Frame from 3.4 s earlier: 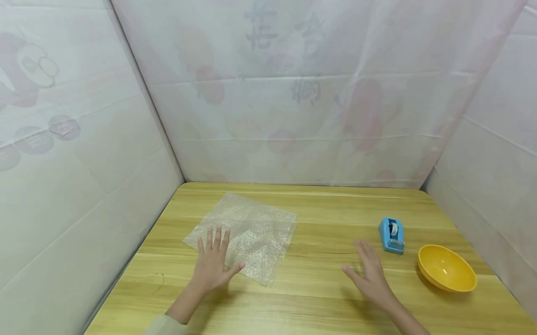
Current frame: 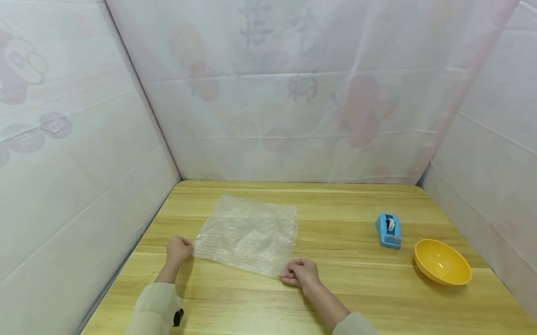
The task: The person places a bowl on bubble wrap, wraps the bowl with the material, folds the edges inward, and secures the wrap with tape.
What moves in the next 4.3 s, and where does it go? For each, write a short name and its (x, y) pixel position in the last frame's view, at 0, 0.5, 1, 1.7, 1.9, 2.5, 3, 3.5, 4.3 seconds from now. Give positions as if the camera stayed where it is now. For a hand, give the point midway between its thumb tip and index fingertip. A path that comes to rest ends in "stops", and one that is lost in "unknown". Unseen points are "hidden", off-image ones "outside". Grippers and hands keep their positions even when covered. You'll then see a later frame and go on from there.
clear bubble wrap sheet: (249, 234) (254, 233) (260, 232) (270, 235) (275, 235) (284, 238) (289, 241) stops
left hand: (190, 251) (196, 253) (202, 257) (214, 261) (219, 262) (230, 265) (234, 269) (233, 271) (232, 223)
right hand: (291, 270) (300, 268) (309, 267) (325, 269) (332, 271) (343, 273) (351, 277) (351, 278) (340, 261)

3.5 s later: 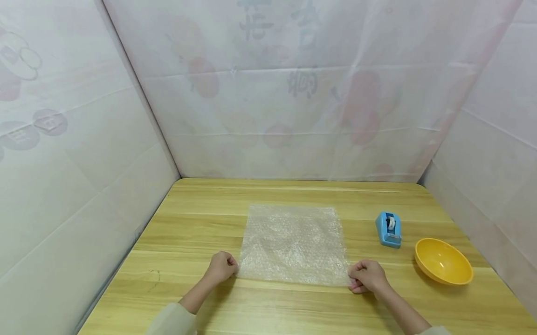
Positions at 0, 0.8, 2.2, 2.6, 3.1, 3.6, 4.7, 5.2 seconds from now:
left hand: (238, 274) (235, 225) (250, 223) (248, 226) (250, 229) stops
right hand: (357, 279) (347, 262) (337, 274) (337, 274) (337, 274) (345, 271) (451, 255) (474, 264)

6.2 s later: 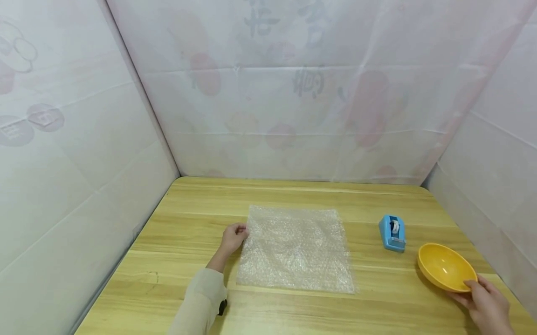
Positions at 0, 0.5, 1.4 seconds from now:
right hand: (479, 281) (467, 271) unknown

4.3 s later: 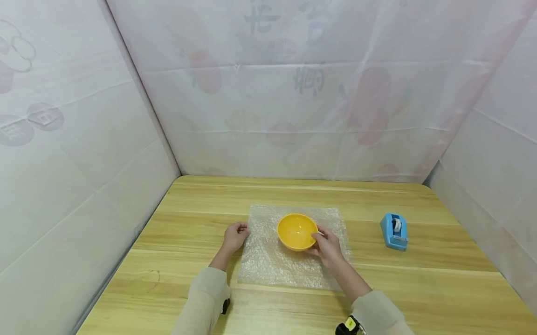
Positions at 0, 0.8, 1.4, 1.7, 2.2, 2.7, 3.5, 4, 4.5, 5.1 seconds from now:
left hand: (251, 231) (256, 220) (260, 213) (266, 211) (277, 222) (286, 239) (296, 248) stops
right hand: (318, 233) (319, 232) (319, 233) (319, 233) (320, 233) (319, 233) (319, 234) (349, 244) (362, 260) (353, 270)

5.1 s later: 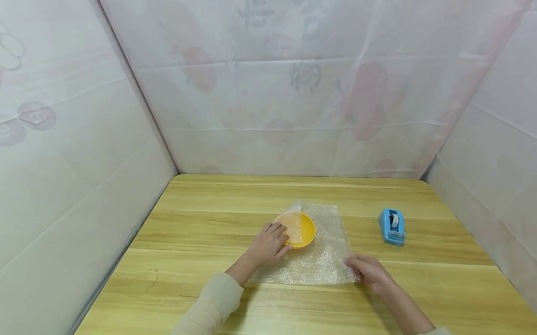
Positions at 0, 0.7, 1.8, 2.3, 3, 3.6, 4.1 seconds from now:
left hand: (293, 246) (293, 246) (291, 244) (265, 251) (251, 255) (258, 256) (270, 244)
right hand: (350, 265) (330, 238) (299, 246) (294, 248) stops

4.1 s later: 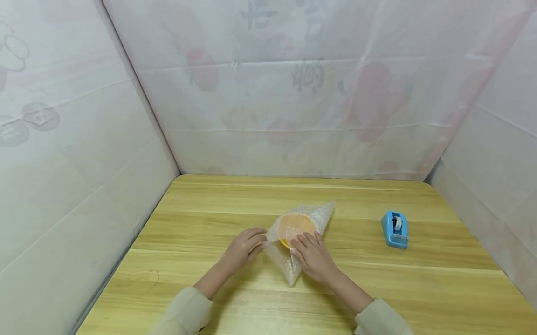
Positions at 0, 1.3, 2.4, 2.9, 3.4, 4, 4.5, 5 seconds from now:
left hand: (271, 246) (287, 220) (297, 228) (302, 241) (304, 241) (307, 243) (308, 244) unknown
right hand: (295, 250) (304, 255) (301, 252) (302, 258) (304, 257) (318, 241) (340, 215) unknown

